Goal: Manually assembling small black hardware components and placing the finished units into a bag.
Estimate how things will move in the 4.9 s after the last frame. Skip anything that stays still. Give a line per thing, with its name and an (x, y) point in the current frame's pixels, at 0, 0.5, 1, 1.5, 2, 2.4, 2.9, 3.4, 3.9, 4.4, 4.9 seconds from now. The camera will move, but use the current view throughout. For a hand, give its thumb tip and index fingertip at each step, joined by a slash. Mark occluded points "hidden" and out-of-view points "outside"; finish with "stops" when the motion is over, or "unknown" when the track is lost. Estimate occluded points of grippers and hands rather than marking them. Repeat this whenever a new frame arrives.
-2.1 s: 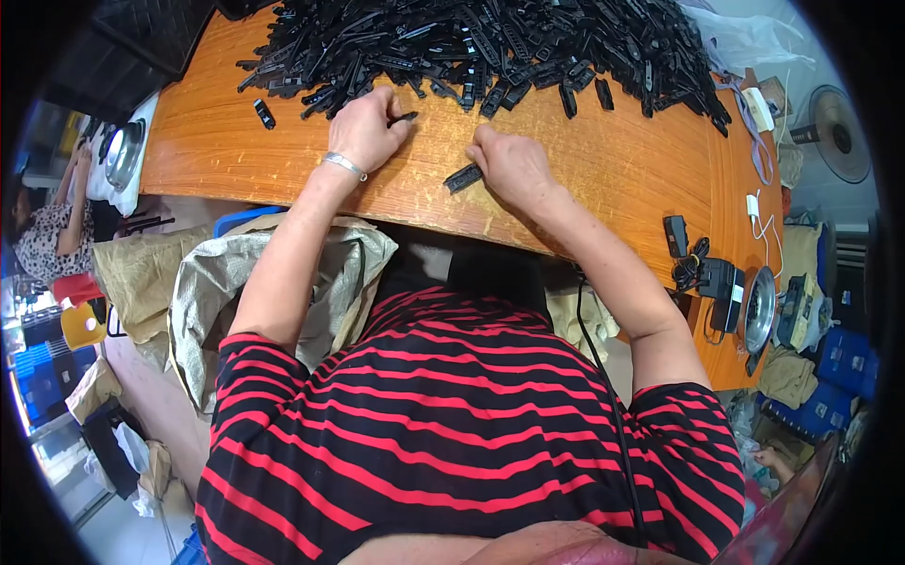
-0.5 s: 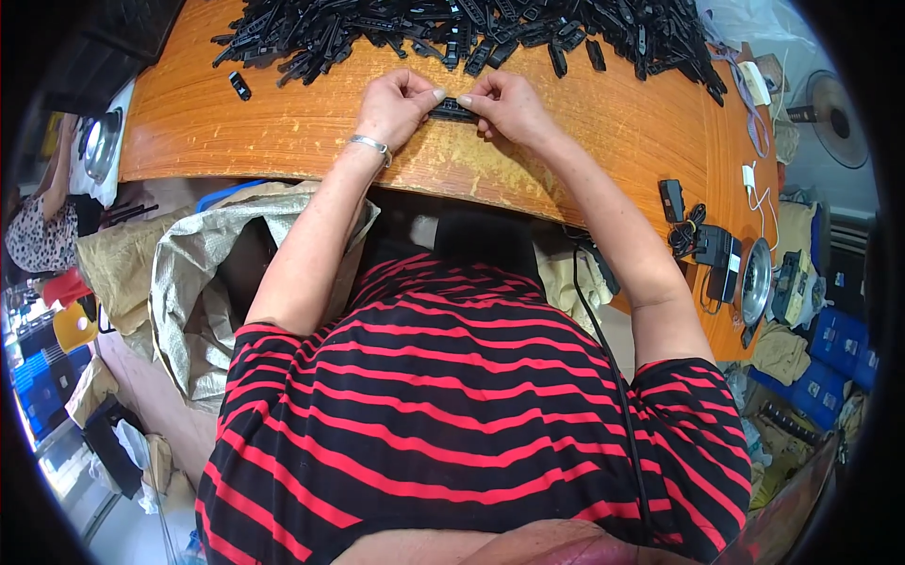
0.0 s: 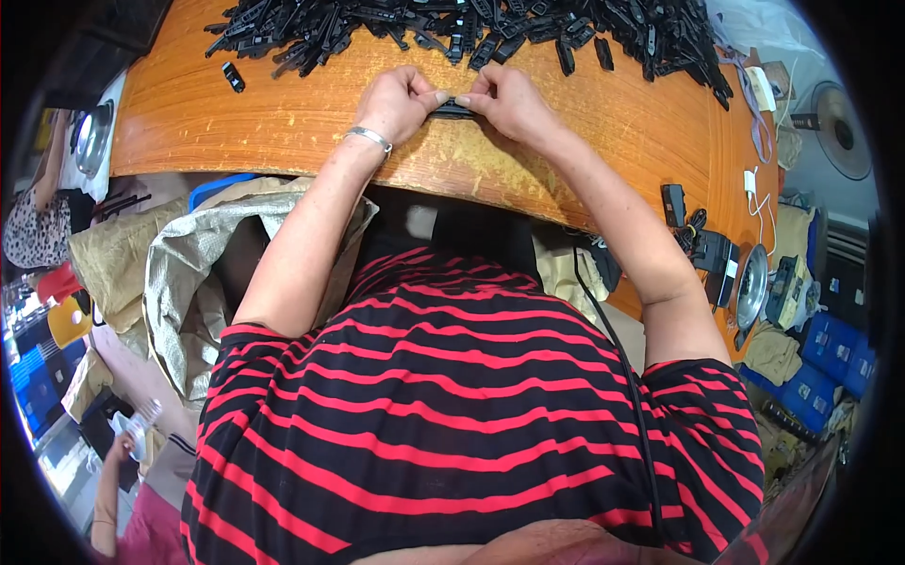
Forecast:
black plastic clip base: (452, 113) (455, 133) hidden hidden hidden hidden hidden hidden hidden hidden hidden
black plastic clip lever: (452, 105) (455, 127) hidden hidden hidden hidden hidden hidden hidden hidden hidden
black plastic clip base: hidden hidden hidden (498, 80) (448, 130) (451, 130) (451, 130) (451, 130) (447, 130) (446, 133) (445, 159)
black plastic clip lever: hidden hidden hidden hidden (421, 41) (437, 105) (456, 93) (450, 117) (446, 119) (446, 125) (444, 150)
left hand: (442, 95)/(424, 97) (440, 117)/(430, 112) (240, 261)/(232, 243) (368, 72)/(374, 58) (406, 50)/(402, 39) (452, 71)/(446, 69) (444, 82)/(439, 82) (434, 116)/(426, 115) (429, 117)/(419, 117) (432, 122)/(415, 124) (429, 151)/(426, 142)
right hand: (459, 98)/(481, 97) (461, 124)/(477, 121) (506, 63)/(503, 52) (506, 81)/(503, 64) (474, 130)/(473, 113) (453, 87)/(447, 65) (470, 83)/(476, 86) (466, 106)/(474, 109) (459, 110)/(470, 114) (460, 119)/(481, 120) (450, 142)/(464, 142)

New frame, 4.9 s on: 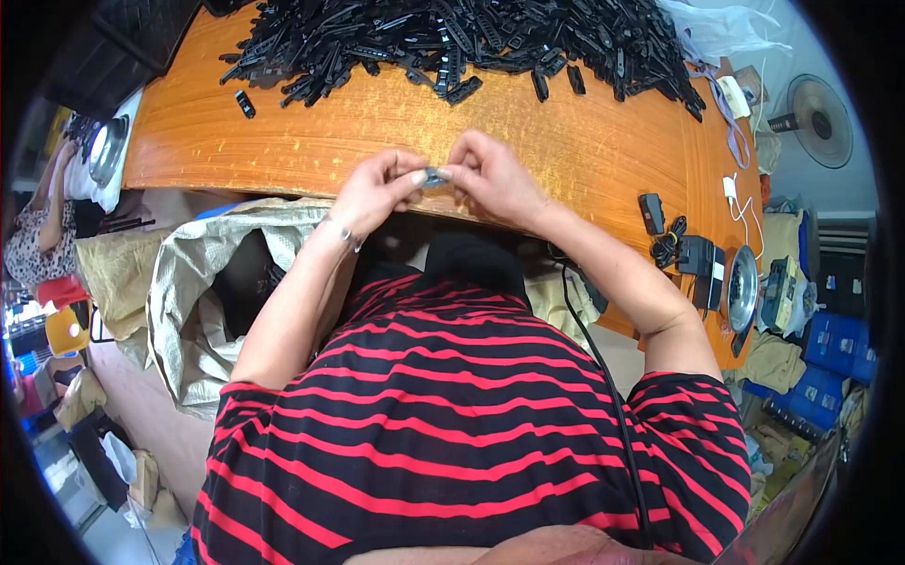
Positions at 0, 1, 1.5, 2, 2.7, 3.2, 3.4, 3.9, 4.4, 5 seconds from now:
black plastic clip base: (464, 89) (448, 139) (431, 123) (451, 142) (454, 144) (452, 143) (444, 152) hidden hidden hidden
black plastic clip lever: hidden hidden (421, 109) (450, 134) (454, 136) (452, 137) (445, 146) hidden hidden hidden
black plastic clip base: hidden hidden hidden hidden hidden hidden hidden hidden (478, 110) (434, 141)
black plastic clip lever: hidden hidden hidden hidden hidden hidden hidden hidden (452, 76) (424, 110)
left hand: (421, 175)/(419, 168) (420, 86)/(423, 83) (421, 100)/(406, 104) (439, 116)/(434, 114) (444, 124)/(431, 126) (444, 134)/(427, 133) (431, 141)/(415, 140) (247, 248)/(238, 237) (444, 88)/(446, 71) (418, 106)/(414, 91)
right hand: (441, 166)/(454, 167) (457, 150)/(464, 134) (431, 139)/(439, 106) (461, 130)/(465, 136) (462, 133)/(475, 139) (460, 137)/(474, 128) (454, 146)/(464, 133) (476, 72)/(479, 62) (483, 118)/(487, 99) (441, 133)/(449, 112)

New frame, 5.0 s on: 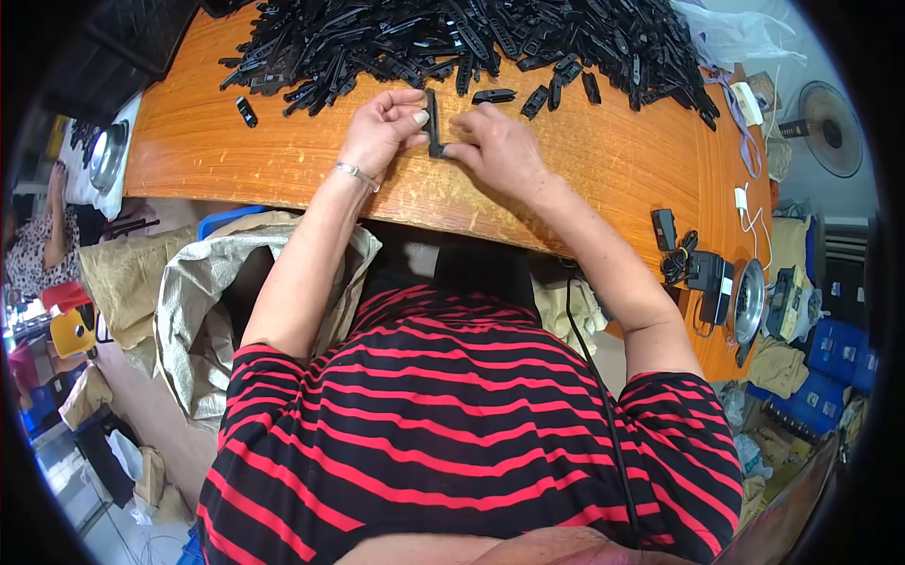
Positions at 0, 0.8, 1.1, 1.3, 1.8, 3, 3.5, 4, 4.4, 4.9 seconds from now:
black plastic clip lever: (430, 117) (451, 139) (452, 144) (451, 144) (452, 143) hidden hidden hidden hidden hidden
black plastic clip base: (493, 96) (493, 96) (493, 96) (493, 96) (493, 96) (440, 147) (454, 145) stops
black plastic clip lever: hidden hidden hidden hidden hidden (411, 80) (440, 112) (450, 125) (449, 102) (448, 133)
left hand: (423, 113)/(418, 97) (438, 131)/(431, 129) (441, 133)/(430, 133) (440, 133)/(427, 135) (438, 138)/(423, 139) (395, 78)/(401, 70) (432, 109)/(439, 104) (438, 121)/(445, 116) (433, 109)/(433, 91) (433, 124)/(426, 123)
right hand: (448, 142)/(456, 120) (462, 133)/(474, 142) (461, 139)/(478, 146) (458, 140)/(479, 148) (456, 140)/(477, 147) (451, 139)/(453, 134) (456, 113)/(455, 93) (454, 114)/(461, 98) (470, 104)/(468, 111) (460, 126)/(472, 133)

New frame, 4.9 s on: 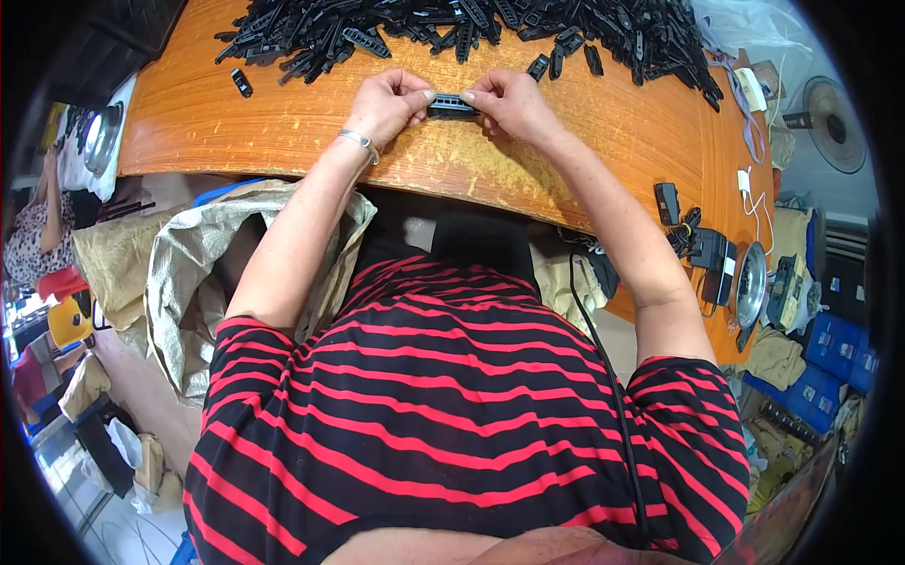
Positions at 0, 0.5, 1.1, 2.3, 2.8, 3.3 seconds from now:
black plastic clip base: (451, 112) (453, 116) (400, 155) hidden hidden hidden
black plastic clip lever: (450, 102) (453, 108) (400, 149) hidden hidden hidden
black plastic clip lever: hidden hidden hidden (404, 55) (434, 95) (427, 99)
left hand: (434, 92)/(427, 91) (441, 99)/(429, 101) (373, 150)/(358, 150) (415, 53)/(390, 49) (424, 76)/(416, 77) (419, 87)/(407, 90)
right hand: (462, 95)/(474, 102) (461, 104)/(480, 113) (474, 117)/(491, 115) (421, 93)/(431, 60) (448, 95)/(454, 99) (441, 99)/(455, 105)

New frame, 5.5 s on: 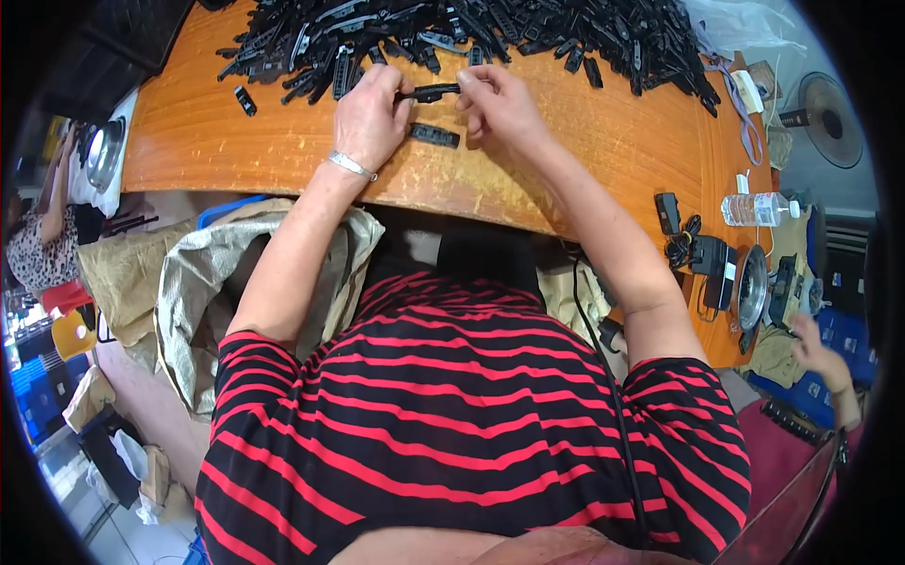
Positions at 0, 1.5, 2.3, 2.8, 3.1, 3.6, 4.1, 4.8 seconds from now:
black plastic clip base: (434, 136) (423, 155) hidden hidden hidden hidden hidden hidden
black plastic clip lever: (431, 92) (423, 149) hidden hidden hidden hidden hidden hidden
black plastic clip base: hidden hidden hidden (533, 89) (467, 127) (433, 133) (444, 133) (446, 135)
black plastic clip lever: (475, 56) (475, 56) (475, 56) (440, 86) (425, 102) (413, 103) (444, 116) (445, 128)
left hand: (405, 98)/(400, 86) (396, 137)/(385, 138) (449, 106)/(451, 69) (425, 104)/(441, 80) (415, 111)/(421, 78) (418, 96)/(412, 79) (437, 111)/(430, 96) (436, 115)/(423, 115)
right hand: (454, 82)/(458, 87) (440, 148)/(453, 154) (569, 62)/(555, 39) (531, 96)/(529, 71) (469, 138)/(463, 114) (443, 131)/(447, 111) (455, 103)/(459, 103) (456, 120)/(466, 124)

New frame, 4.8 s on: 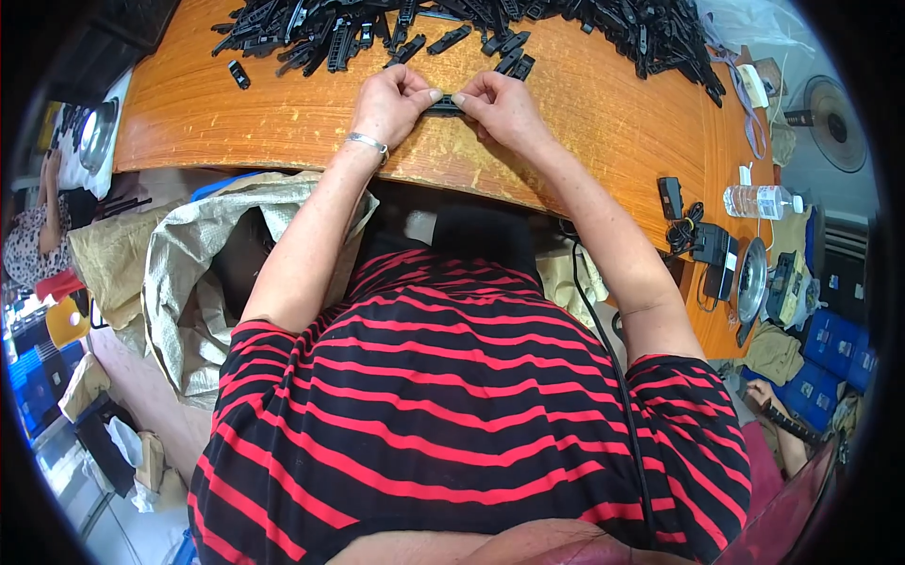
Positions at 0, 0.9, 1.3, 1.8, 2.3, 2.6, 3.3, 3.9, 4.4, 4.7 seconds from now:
black plastic clip base: (444, 110) (385, 158) hidden hidden hidden hidden hidden hidden hidden hidden
black plastic clip lever: (444, 102) (386, 152) hidden hidden hidden hidden hidden hidden hidden hidden
black plastic clip base: hidden (514, 71) (509, 76) (432, 109) (444, 114) (442, 116) (449, 114) hidden hidden hidden
black plastic clip lever: (448, 40) (448, 40) (448, 40) (457, 37) (434, 79) (442, 101) (448, 107) hidden hidden hidden
black plastic clip base: hidden hidden hidden (499, 58) (499, 58) (499, 58) (499, 58) (499, 58) (480, 70) (435, 102)
left hand: (434, 91)/(421, 90) (363, 149)/(344, 146) (285, 184)/(272, 174) (447, 45)/(447, 31) (433, 90)/(435, 71) (436, 89)/(433, 80) (443, 99)/(429, 96) (296, 191)/(283, 187) (380, 86)/(367, 74) (404, 59)/(399, 49)
right hand: (455, 96)/(465, 100) (456, 125)/(464, 125) (519, 77)/(519, 65) (449, 124)/(452, 112) (459, 87)/(453, 96) (455, 96)/(460, 102) (454, 106)/(476, 115) (458, 120)/(465, 118) (493, 70)/(496, 61) (447, 101)/(455, 96)

